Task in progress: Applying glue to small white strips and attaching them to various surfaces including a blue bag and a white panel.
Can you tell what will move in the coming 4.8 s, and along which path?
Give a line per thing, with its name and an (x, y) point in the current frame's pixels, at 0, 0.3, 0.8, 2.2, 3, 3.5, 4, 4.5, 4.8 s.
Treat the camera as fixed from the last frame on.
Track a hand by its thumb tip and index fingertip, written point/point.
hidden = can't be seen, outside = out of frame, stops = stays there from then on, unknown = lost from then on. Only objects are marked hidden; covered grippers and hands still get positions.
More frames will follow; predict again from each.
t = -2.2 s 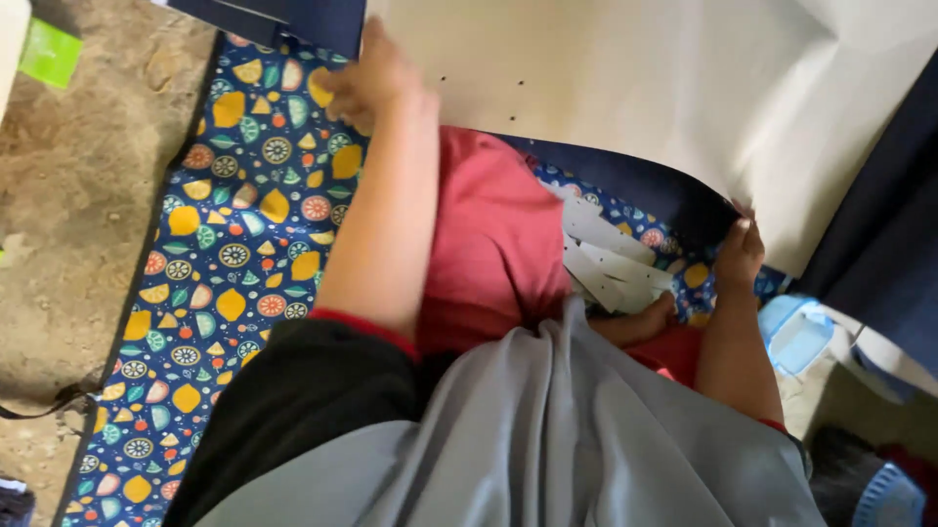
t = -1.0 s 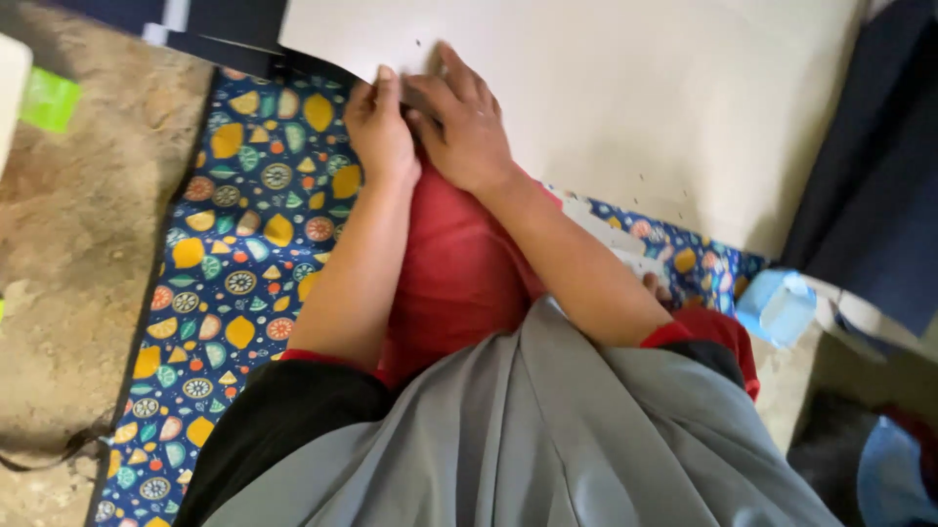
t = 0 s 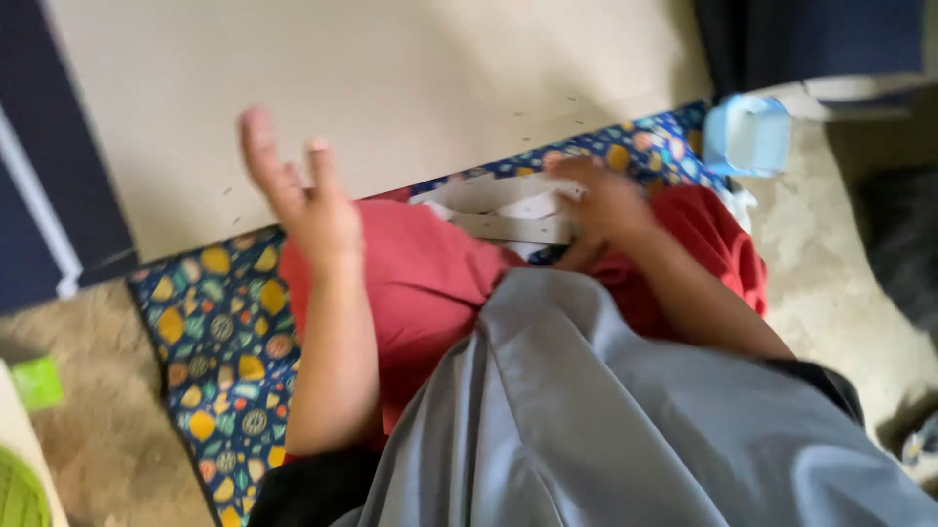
white strip with punched holes: hidden hidden hidden (579, 159) (545, 133) (554, 149) (562, 155) (626, 167) (661, 182)
glue applicator stick: hidden hidden hidden hidden hidden hidden (751, 132) (746, 155) (680, 196)
left hand: (326, 142)/(258, 117) (556, 161)/(552, 115) (521, 212)/(522, 189) (535, 199)/(529, 180) (518, 187)/(517, 155) (517, 195)/(524, 167) (523, 198)/(531, 171) (583, 208)/(587, 182) (608, 221)/(616, 194)
right hand: (559, 201)/(556, 173) (830, 179)/(847, 164) (750, 156)/(761, 151) (634, 149)/(633, 130) (744, 128)/(767, 130) (772, 124)/(768, 135) (770, 126)/(769, 129) (790, 162)/(782, 158) (712, 198)/(713, 187)

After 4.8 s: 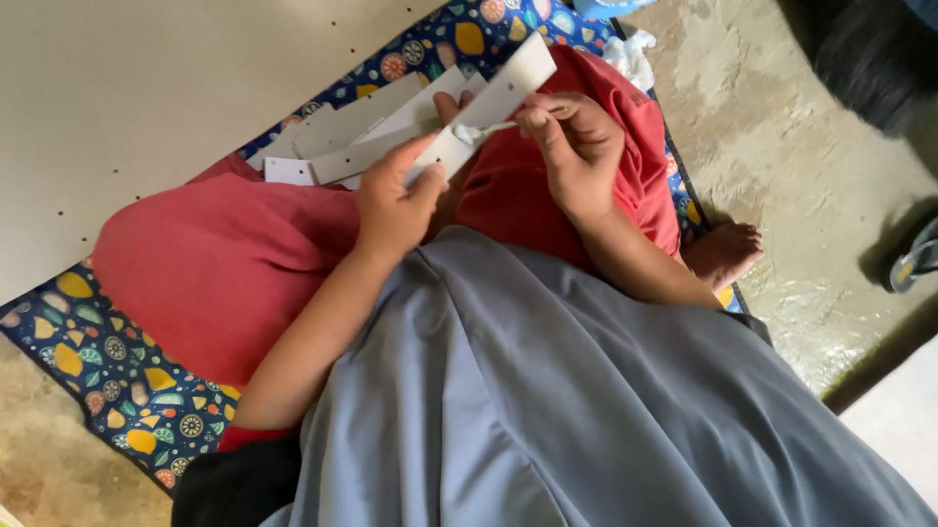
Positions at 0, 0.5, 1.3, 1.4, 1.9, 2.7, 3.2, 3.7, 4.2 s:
glue applicator stick: (501, 126) (478, 159) (513, 125) (527, 111) (481, 157) (485, 162) (492, 157) (502, 146) (503, 145)
right hand: (536, 121)/(535, 106) (495, 167)/(490, 162) (527, 133)/(524, 129) (541, 116)/(541, 116) (498, 164)/(489, 157) (504, 167)/(496, 156) (510, 157)/(506, 150) (520, 142)/(517, 137) (518, 139)/(518, 138)

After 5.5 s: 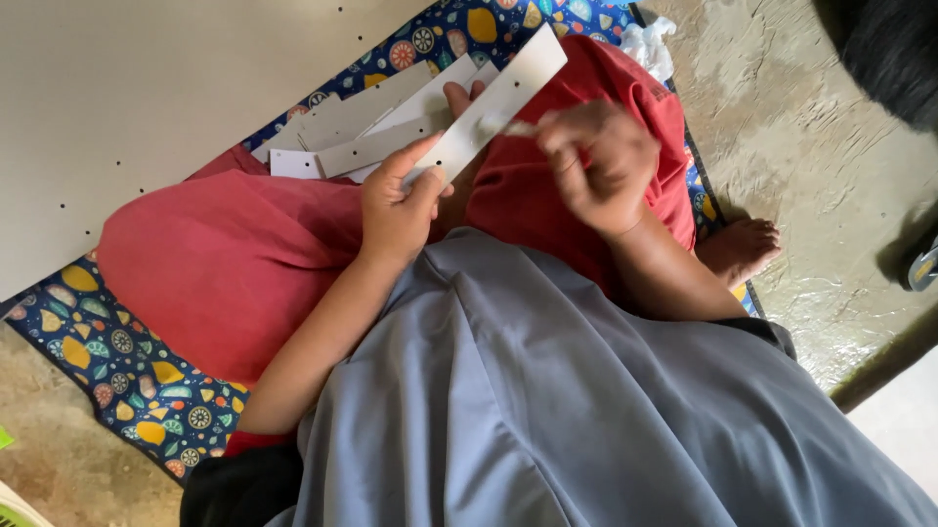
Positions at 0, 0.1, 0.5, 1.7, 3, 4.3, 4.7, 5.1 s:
white strip with punched holes: (490, 110) (487, 103) (482, 102) (385, 42) stops
white strip with punched holes: hidden hidden hidden (416, 135) (416, 135) (417, 105) (414, 104) (408, 90)
white strip with punched holes: hidden hidden hidden hidden hidden (411, 153) (421, 137) (429, 126)
glue applicator stick: (525, 129) (551, 97) (532, 100) outside outside outside outside outside
left hand: (436, 171)/(441, 131) (436, 171)/(439, 129) (435, 175)/(439, 133) (383, 142)/(359, 115) (400, 171)/(385, 134) (424, 139)/(404, 119) (416, 132)/(402, 118) (399, 108)/(390, 100)
right hand: (558, 139)/(547, 136) (575, 116)/(563, 113) (551, 120)/(549, 124) outside outside outside outside outside

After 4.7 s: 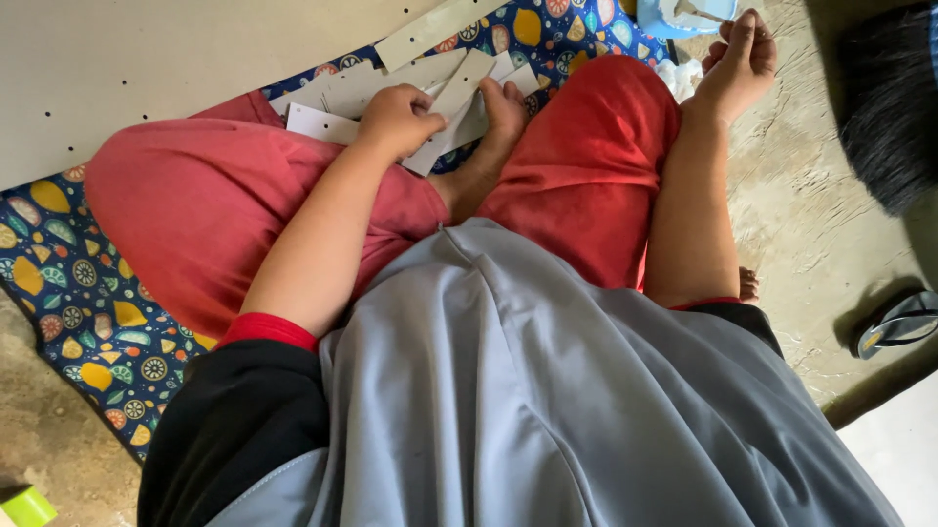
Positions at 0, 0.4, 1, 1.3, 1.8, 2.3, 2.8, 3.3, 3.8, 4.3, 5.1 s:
white strip with punched holes: (451, 97) (452, 81) (490, 68) (486, 73) (502, 76) (503, 93) (493, 83) (504, 80) (500, 85) (533, 92) (548, 91)
white strip with punched holes: (444, 132) (467, 129) stops
glue applicator stick: (712, 16) (721, 15) (524, 86) (557, 73) (501, 118) (545, 84) (493, 155) (572, 84) (562, 108) (560, 71) (544, 90)
left hand: (439, 125)/(426, 110) (428, 99)/(421, 89) (454, 118)/(463, 48) (447, 132)/(460, 60) (455, 149)/(468, 70) (449, 162)/(467, 84) (442, 156)/(456, 75) (437, 165)/(450, 90) (434, 166)/(440, 93) (449, 175)/(456, 108) (453, 179)/(463, 109)
right hand: (751, 17)/(746, 17) (766, 18)/(756, 19) (568, 86)/(574, 65) (572, 100)/(568, 90) (512, 147)/(515, 154) (567, 116)/(565, 123) (523, 174)/(519, 182) (599, 133)/(582, 138) (588, 177)/(559, 163) (624, 71)/(619, 55) (612, 87)/(608, 70)

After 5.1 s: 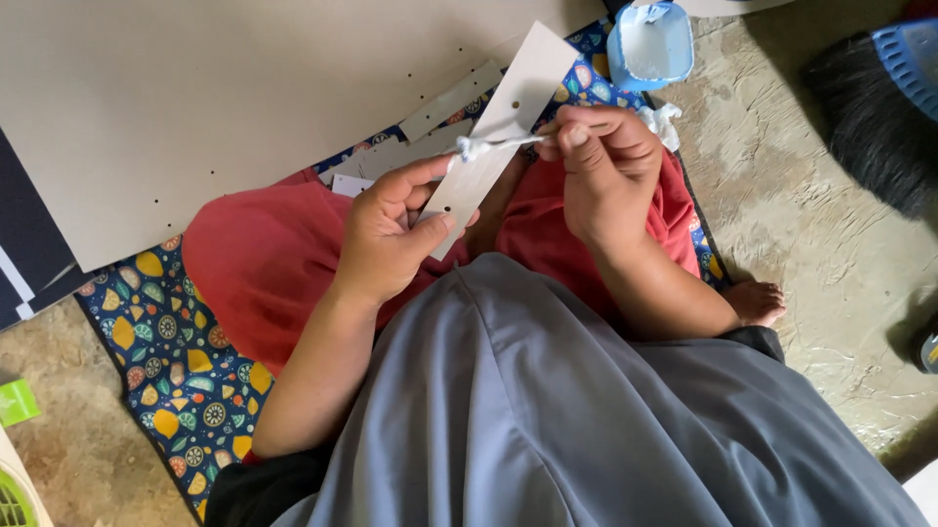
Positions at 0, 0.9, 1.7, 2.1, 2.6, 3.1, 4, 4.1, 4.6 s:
white strip with punched holes: (495, 139) (487, 135) (478, 135) (479, 137) (471, 138) (487, 166) (444, 187) (444, 188) (464, 120)
glue applicator stick: (516, 141) (517, 155) (531, 168) (594, 112) (698, 73) (663, 85) stops
left hand: (450, 222)/(451, 164) (444, 215)/(410, 124) (442, 221)/(378, 115) (441, 223)/(386, 127) (442, 217)/(392, 124) (432, 172)/(441, 159) (413, 181)/(419, 208) (413, 183)/(420, 206) (311, 182)/(250, 155)
right hand: (573, 131)/(568, 118) (549, 159)/(546, 157) (567, 168)/(570, 155) (654, 112)/(650, 117) (713, 67)/(713, 61) (671, 91)/(689, 65) (504, 222)/(504, 141) (505, 218)/(502, 153) (521, 163)/(536, 112)

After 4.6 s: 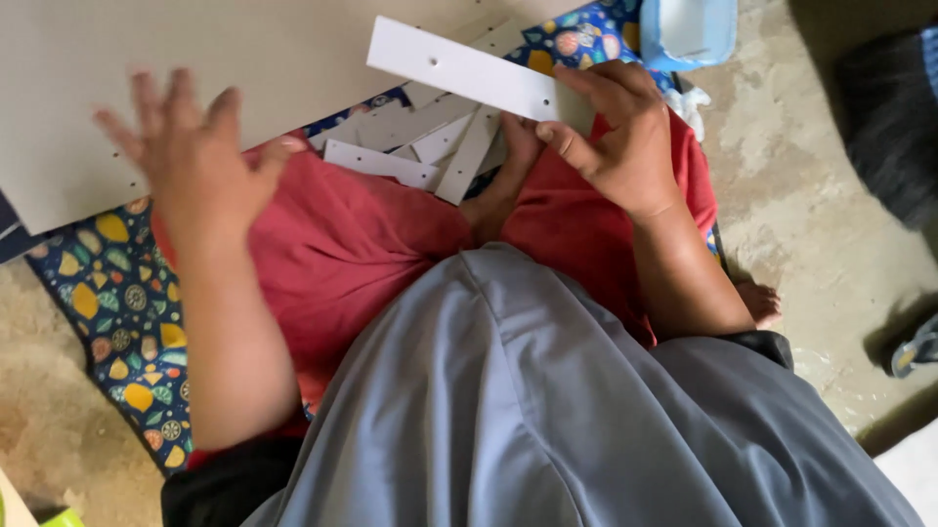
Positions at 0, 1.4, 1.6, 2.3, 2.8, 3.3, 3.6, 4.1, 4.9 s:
white strip with punched holes: (476, 51) (476, 51) (454, 74) (427, 100) stops
white strip with punched holes: (481, 76) hidden hidden (435, 40) (442, 43) (445, 55) stops
left hand: (302, 132)/(232, 94) (410, 86)/(392, 25) (444, 139)/(437, 79) (340, 24)/(335, 14) (383, 66)/(373, 38) (392, 84)/(387, 50) stops
right hand: (540, 132)/(562, 74) outside (509, 4)/outside (482, 49)/(479, 14) (491, 51)/(491, 19) (491, 59)/(486, 22) (492, 60)/(485, 25) (492, 62)/(487, 26) (503, 41)/(511, 32)

